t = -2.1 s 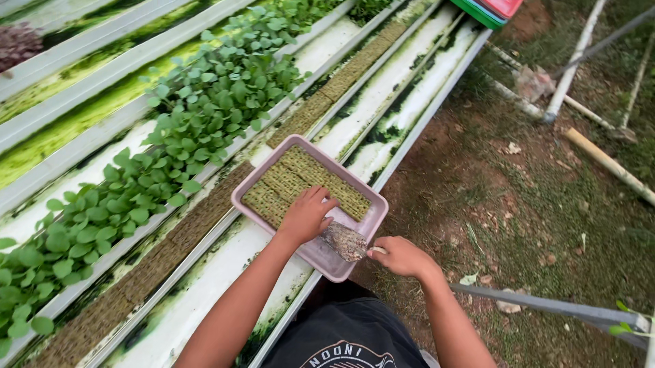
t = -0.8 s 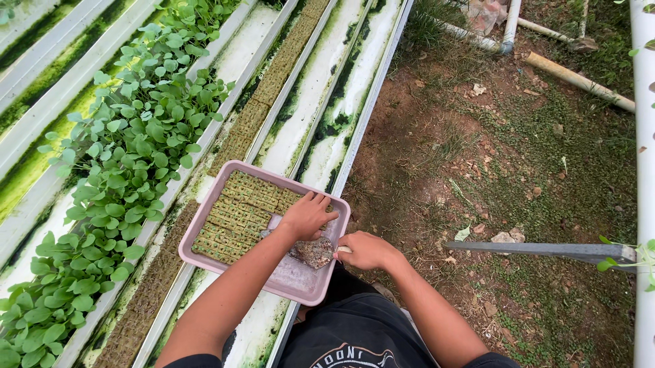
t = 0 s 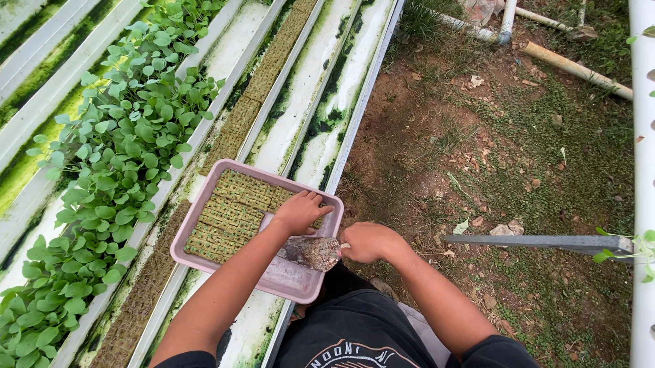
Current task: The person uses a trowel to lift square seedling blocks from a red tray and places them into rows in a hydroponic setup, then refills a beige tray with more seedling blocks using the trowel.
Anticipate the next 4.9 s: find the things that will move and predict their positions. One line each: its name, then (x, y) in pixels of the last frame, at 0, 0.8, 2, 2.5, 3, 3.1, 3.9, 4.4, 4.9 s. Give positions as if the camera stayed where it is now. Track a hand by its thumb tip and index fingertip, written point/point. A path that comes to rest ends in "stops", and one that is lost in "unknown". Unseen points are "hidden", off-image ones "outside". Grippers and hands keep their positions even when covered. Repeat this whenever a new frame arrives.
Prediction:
metal trowel with pale handle: (319, 252) (327, 241) (333, 222) (254, 267) (179, 358) (172, 367) outside (175, 358) (184, 305)
rockwool seedling block: (301, 208) (293, 206) (302, 206) (210, 293) outside outside outside outside outside
left hand: (314, 234)/(329, 210) (313, 211)/(319, 203) (316, 233)/(292, 203) (250, 298)/(214, 262) outside/(154, 358) outside/(152, 364) outside/(172, 365) outside/(169, 363) (197, 367)/(178, 352)
right hand: (340, 251)/(346, 251) (349, 241)/(356, 241) (352, 230)/(354, 231) (274, 260)/(279, 254) (188, 348)/(190, 335) (182, 358)/(185, 345) (178, 361)/(182, 349) (185, 341)/(187, 330) (219, 290)/(225, 271)

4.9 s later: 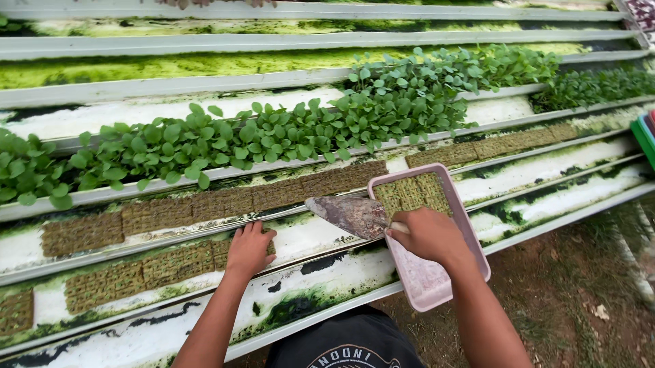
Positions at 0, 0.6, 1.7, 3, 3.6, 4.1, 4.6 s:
metal trowel with pale handle: (355, 217) (437, 263) (414, 255) (401, 249) (407, 253) (421, 258) (399, 239)
rockwool seedling block: (388, 199) (388, 199) (383, 202) (394, 207) (397, 214) (407, 219) (370, 212)
left hand: (274, 258)/(273, 236) (390, 236)/(395, 202) (390, 223)/(393, 211) (370, 207)/(391, 184) (389, 201)/(383, 182) (386, 197)/(389, 197) (349, 195)/(341, 179)
right hand: (394, 233)/(396, 227) (464, 290)/(464, 289) (428, 281)/(433, 282) (411, 271)/(416, 277) (417, 277)/(423, 283) (435, 282)/(442, 291) (429, 262)/(429, 259)

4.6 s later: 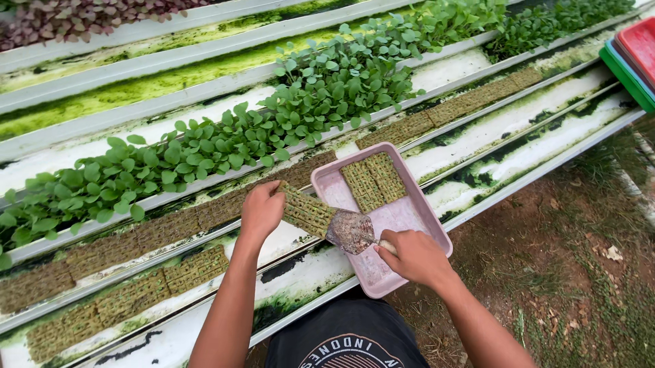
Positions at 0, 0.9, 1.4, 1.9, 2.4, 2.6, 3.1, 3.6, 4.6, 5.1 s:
metal trowel with pale handle: (350, 231) (303, 210) (305, 209) (310, 210) (317, 182) (347, 176) (422, 161) (446, 147) (484, 135) (503, 138)
pale pink plastic tray: (381, 219) (381, 219) (381, 219) (381, 219) (381, 219) (381, 219) (383, 217) (418, 206) (461, 187) (466, 182)
rockwool seedling block: (306, 211) (265, 231) (273, 228) (276, 229) (276, 229) (267, 234) stops
left hand: (282, 198)/(279, 181) (255, 244)/(239, 231) (276, 248)/(254, 225) (300, 236)/(297, 212) (301, 231)/(294, 197) (310, 218)/(293, 199) (341, 225)/(334, 214) (373, 207)/(370, 195) (427, 189)/(408, 178) (454, 181)/(451, 157)
right hand: (381, 249)/(385, 245) (320, 208)/(325, 198) (321, 205)/(324, 195) (327, 203)/(327, 194) (342, 177)/(344, 182) (383, 184)/(397, 186) (422, 197)/(431, 186) (455, 183)/(460, 188) (494, 167)/(494, 166) (513, 171)/(511, 169)

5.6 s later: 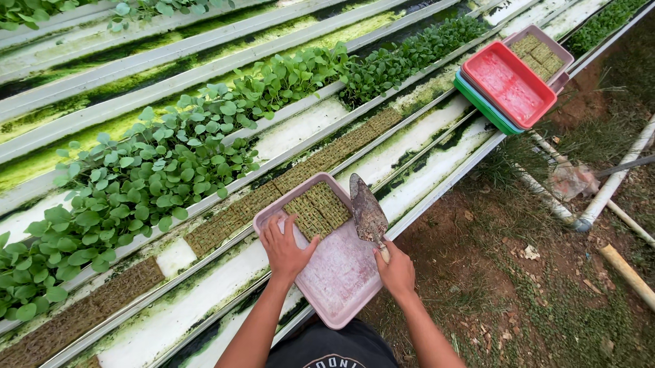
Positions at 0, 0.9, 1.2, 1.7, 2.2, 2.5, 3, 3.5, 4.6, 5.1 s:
metal trowel with pale handle: (368, 214) (359, 216) (365, 241) (357, 260) (340, 255) (330, 251) (329, 248) (330, 250) (328, 251) (337, 252)
left hand: (318, 236)/(293, 216) (266, 224)/(252, 205) (323, 244)/(313, 211) (317, 232)/(322, 214) (315, 225)/(323, 217) (315, 224)/(322, 218) (289, 209)/(273, 207) (298, 200)/(280, 208) (296, 192)/(292, 198) (284, 192)/(281, 197)
right hand: (375, 250)/(380, 245) (370, 253)/(375, 247) (384, 266)/(389, 269) (381, 278)/(386, 278) (354, 274)/(364, 275) (339, 268)/(351, 270) (342, 268)/(351, 273) (343, 268)/(352, 271) (340, 268)/(349, 272) (353, 271)/(358, 273)

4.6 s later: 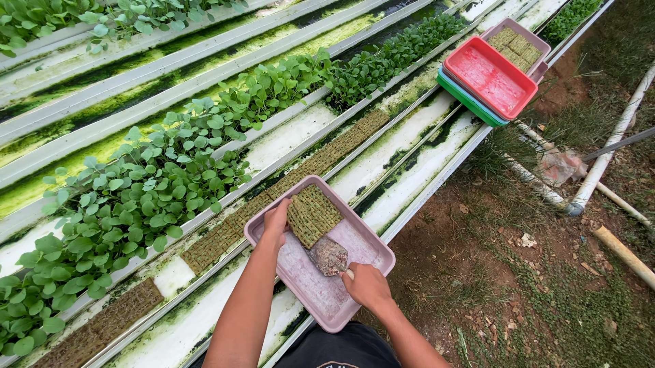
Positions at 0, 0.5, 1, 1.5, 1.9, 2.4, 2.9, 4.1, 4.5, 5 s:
metal trowel with pale handle: (329, 257) (338, 258) (274, 257) (199, 314) (193, 321) (194, 322) (195, 324) (331, 258) (338, 262) (344, 259)
rockwool seedling block: (305, 222) (301, 227) (210, 261) (137, 358) outside outside outside hidden hidden hidden
left hand: (292, 201)/(289, 207) (280, 202)/(278, 207) (185, 249)/(193, 251) (124, 362)/(130, 359) outside (175, 357)/(165, 329) (190, 349)/(182, 331) (325, 236)/(322, 212) (334, 233)/(326, 202) (337, 220)/(336, 220)
right hand: (342, 273)/(351, 276) (355, 275)/(360, 276) (303, 261)/(312, 257) (220, 301)/(228, 293) (212, 310)/(223, 298) (208, 311)/(220, 298) (208, 312)/(221, 299) (353, 270)/(358, 270) (358, 273)/(364, 275) (363, 269)/(369, 272)

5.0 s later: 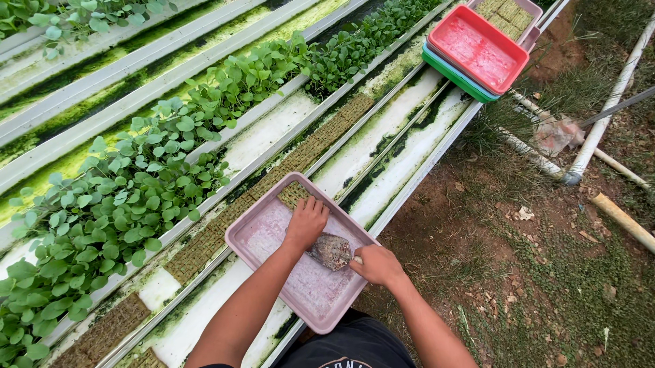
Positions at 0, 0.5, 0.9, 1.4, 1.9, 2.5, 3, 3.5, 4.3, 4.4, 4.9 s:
metal trowel with pale handle: (332, 251) (333, 236) (329, 233) (331, 236) (304, 246) (223, 288) (227, 288) (227, 285) (177, 346) outside outside
rockwool seedling block: (299, 200) (303, 200) (302, 202) (302, 213) (256, 243) (179, 329) (182, 331) (187, 326) (165, 347) stops
left hand: (323, 213)/(321, 213) (318, 212)/(315, 215) (318, 223)/(316, 222) (281, 210)/(268, 193) (228, 250)/(225, 229) (178, 363)/(153, 334) (209, 331)/(195, 296) (217, 321)/(205, 295) outside outside outside
right hand: (351, 261)/(358, 262) (342, 249)/(351, 252) (340, 246)/(346, 249) (344, 250)/(351, 253) (326, 253)/(336, 250) (233, 284)/(245, 268) (235, 286)/(246, 272) (240, 277)/(250, 263) (208, 324)/(209, 309) (193, 365)/(200, 345) outside

